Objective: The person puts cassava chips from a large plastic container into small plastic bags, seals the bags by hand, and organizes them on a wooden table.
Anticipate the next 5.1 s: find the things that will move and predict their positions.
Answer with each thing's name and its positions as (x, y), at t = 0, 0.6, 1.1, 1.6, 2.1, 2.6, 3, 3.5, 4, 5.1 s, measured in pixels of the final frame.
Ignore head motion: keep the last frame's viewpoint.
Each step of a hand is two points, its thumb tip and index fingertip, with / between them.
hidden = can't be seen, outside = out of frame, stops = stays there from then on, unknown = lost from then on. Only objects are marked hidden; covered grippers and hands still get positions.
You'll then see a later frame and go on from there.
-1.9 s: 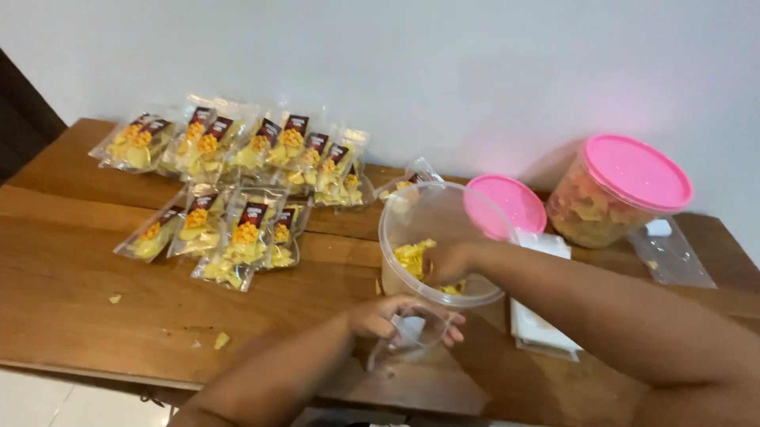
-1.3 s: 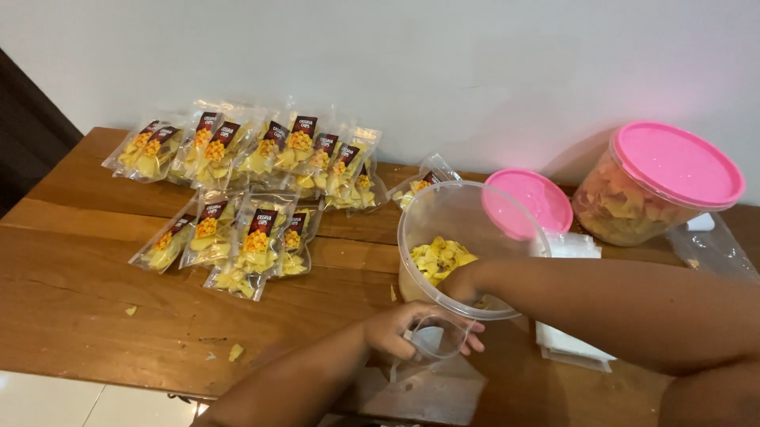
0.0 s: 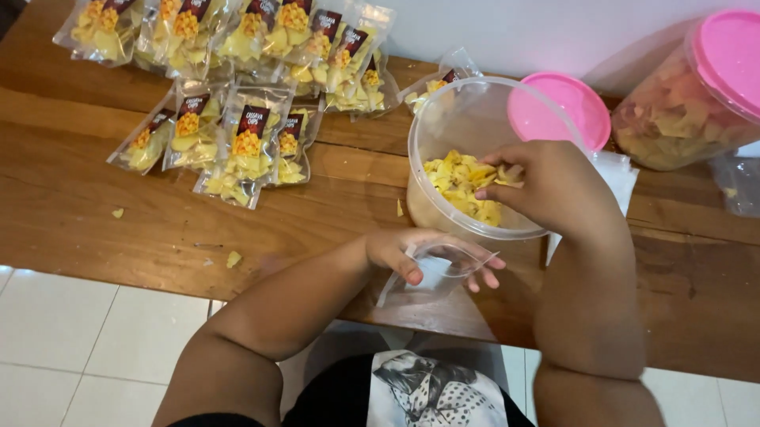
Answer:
clear cassava chips bag: (430, 275) (426, 281) (424, 278) (430, 265) (430, 270) (435, 271) (431, 268) (418, 263) (422, 275) (420, 274)
handful of yellow cassava chips: (506, 177) (490, 222) (428, 288) hidden hidden hidden hidden hidden hidden hidden
handful of yellow cassava chips: hidden hidden hidden hidden hidden hidden hidden (493, 158) (477, 219) (472, 256)
left hand: (410, 282)/(494, 259) (419, 275)/(484, 272) (415, 284)/(467, 275) (402, 282)/(486, 253) (400, 290)/(483, 256) (407, 294)/(489, 259) (402, 286)/(484, 256) (392, 271)/(476, 251) (425, 277)/(479, 267) (420, 284)/(472, 272)
right hand: (482, 194)/(485, 164) (495, 244)/(484, 219) (456, 260)/(450, 247) (462, 192)/(458, 178) (451, 232)/(441, 210) (454, 243)/(450, 231) (474, 247)/(446, 230) (468, 193)/(459, 162) (456, 243)/(444, 225) (466, 265)/(438, 249)

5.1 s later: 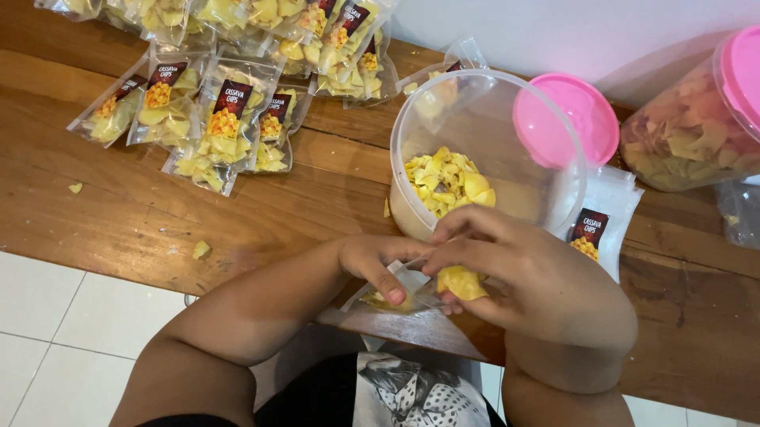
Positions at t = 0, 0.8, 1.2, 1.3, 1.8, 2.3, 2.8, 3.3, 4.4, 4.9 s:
clear cassava chips bag: (401, 291) (396, 285) (396, 283) (395, 285) (391, 276) (384, 281) (385, 282) (389, 276) (407, 275) (398, 282)
handful of yellow cassava chips: (461, 281) (451, 269) (427, 261) (438, 255) hidden hidden hidden hidden hidden hidden
handful of yellow cassava chips: hidden hidden hidden hidden hidden hidden hidden hidden (490, 212) (441, 250)
left hand: (401, 303)/(459, 292) (398, 294)/(456, 284) (396, 290)/(456, 282) (395, 286)/(458, 281) (365, 224)/(457, 261) (351, 205)/(459, 262) (353, 202)/(465, 265) (353, 208)/(460, 261) (386, 294)/(467, 276) (389, 292)/(454, 282)
right hand: (453, 290)/(424, 270) (441, 289)/(430, 260) (441, 269)/(428, 262) (435, 271)/(425, 264) (451, 191)/(450, 180) (448, 226)/(440, 183) (447, 238)/(440, 210) (443, 245)/(439, 229) (473, 232)/(474, 191) (431, 271)/(424, 237)

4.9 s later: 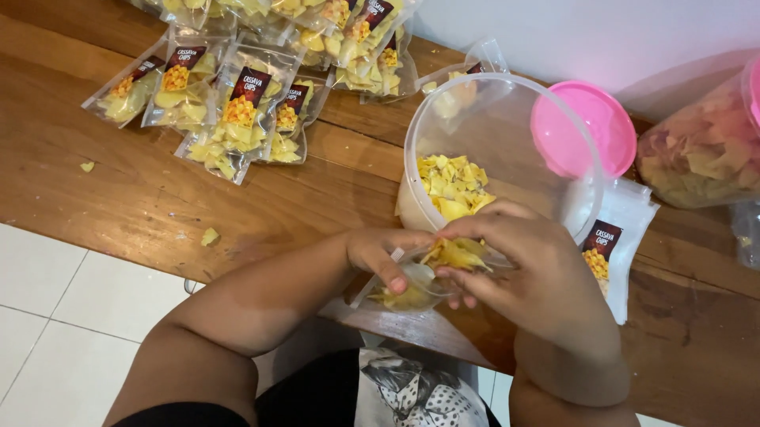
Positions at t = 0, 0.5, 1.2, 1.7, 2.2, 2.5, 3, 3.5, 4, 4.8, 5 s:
clear cassava chips bag: (410, 282) (407, 281) (402, 293) (494, 269) (498, 255) (476, 276) (480, 258) (472, 286) (548, 204) (522, 148) (455, 112)
handful of yellow cassava chips: (457, 254) (426, 275) (408, 293) hidden hidden hidden hidden hidden hidden hidden hidden
left hand: (401, 292)/(466, 286) (400, 290)/(459, 288) (394, 276)/(466, 277) (538, 258)/(521, 239) (539, 200)/(528, 212) (534, 221)/(487, 235) (525, 188)/(496, 209) (531, 220)/(487, 237) (542, 311)/(528, 113) (486, 199)/(472, 172) (408, 171)/(395, 153)
right hand: (445, 274)/(442, 240) (447, 281)/(435, 257) (447, 300)/(443, 290) (547, 262)/(582, 244) (567, 228)/(562, 233) (527, 232)/(530, 240) (564, 232)/(554, 243) (534, 238)/(536, 254) (658, 180)/(633, 214) (528, 196)/(584, 120) (466, 203)/(551, 130)

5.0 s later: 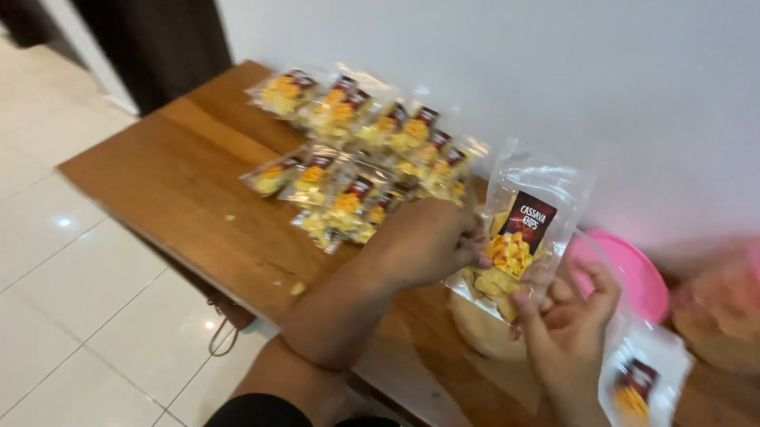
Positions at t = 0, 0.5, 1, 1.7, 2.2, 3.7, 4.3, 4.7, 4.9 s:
clear cassava chips bag: (520, 231) (356, 181) (354, 176) stops
clear cassava chips bag: (639, 377) (639, 377) (639, 377) (639, 377) (668, 361) (573, 256) (573, 270) (578, 266) (579, 268)
left hand: (482, 264)/(471, 251) (328, 177)/(330, 178) (331, 167)/(326, 161) (576, 426)/(569, 420) outside (540, 239)/(542, 238) (541, 307)/(592, 294) (536, 298)/(601, 276) (540, 301)/(603, 274)
right hand: (519, 298)/(586, 256) (360, 205)/(381, 187) (355, 216)/(376, 191) (655, 350)/(669, 351) (606, 351)/(673, 374) (553, 266)/(614, 235) (559, 265)/(582, 262) (560, 257)/(581, 254) (557, 259)/(577, 263)

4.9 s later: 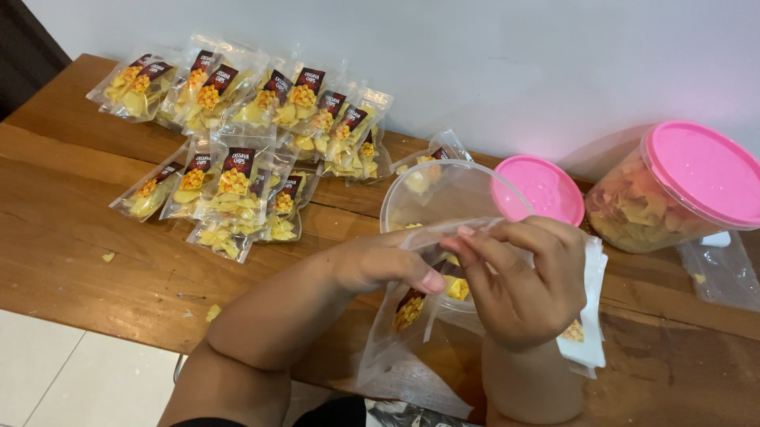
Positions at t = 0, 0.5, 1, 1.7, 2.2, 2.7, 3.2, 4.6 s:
clear cassava chips bag: (412, 293) (408, 248) (405, 239) (408, 237) (413, 242) (415, 243) (410, 238) (468, 193)
left hand: (440, 286)/(504, 230) (451, 297)/(406, 171) (479, 301)/(475, 202) (464, 265)/(473, 196) (466, 279)/(479, 205) (466, 276)/(477, 206) (459, 279)/(472, 192) (451, 254)/(419, 240)
right hand: (450, 232)/(470, 232) (499, 299)/(484, 250) (479, 282)/(454, 274) (464, 273)/(451, 276) (467, 277)/(445, 280) (465, 287)/(445, 280) (450, 271)/(445, 274) (493, 229)/(493, 253)

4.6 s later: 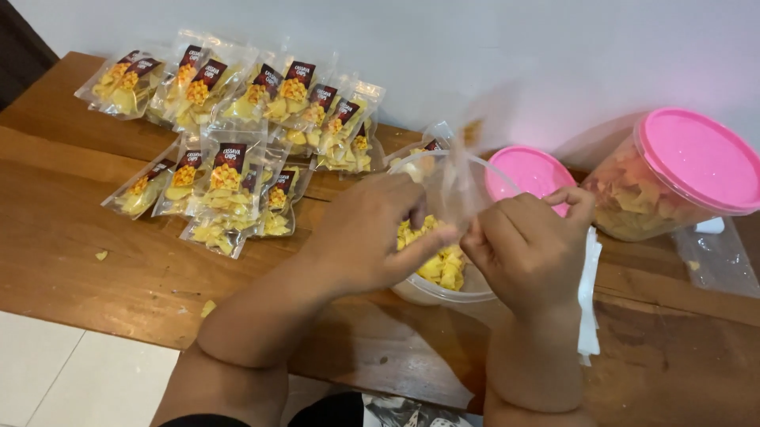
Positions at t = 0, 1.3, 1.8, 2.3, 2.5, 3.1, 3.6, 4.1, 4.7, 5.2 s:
clear cassava chips bag: (463, 178) (341, 161) (413, 145) (385, 177) (393, 166) (415, 221) (350, 213) (370, 236) (337, 238) (408, 358)
open clear plastic container: (454, 228) (454, 228) (454, 228) (454, 228) (454, 228) (454, 228) (454, 228) (474, 227) (459, 225) (434, 226)
left hand: (447, 238)/(416, 226) (391, 198)/(418, 149) (417, 227)/(443, 146) (296, 148)/(361, 84) (306, 141)/(357, 88) (451, 271)/(412, 156) (379, 232)/(364, 185) (400, 268)/(393, 204) (357, 288)/(368, 207) (382, 400)/(462, 351)
right hand: (489, 213)/(490, 238) (382, 301)/(399, 198) (374, 319)/(417, 179) (408, 334)/(400, 230) (429, 328)/(538, 166) (432, 273)/(421, 272) (427, 247)/(424, 235) (432, 277)/(428, 261) (428, 295)/(419, 279) (430, 288)/(413, 277)

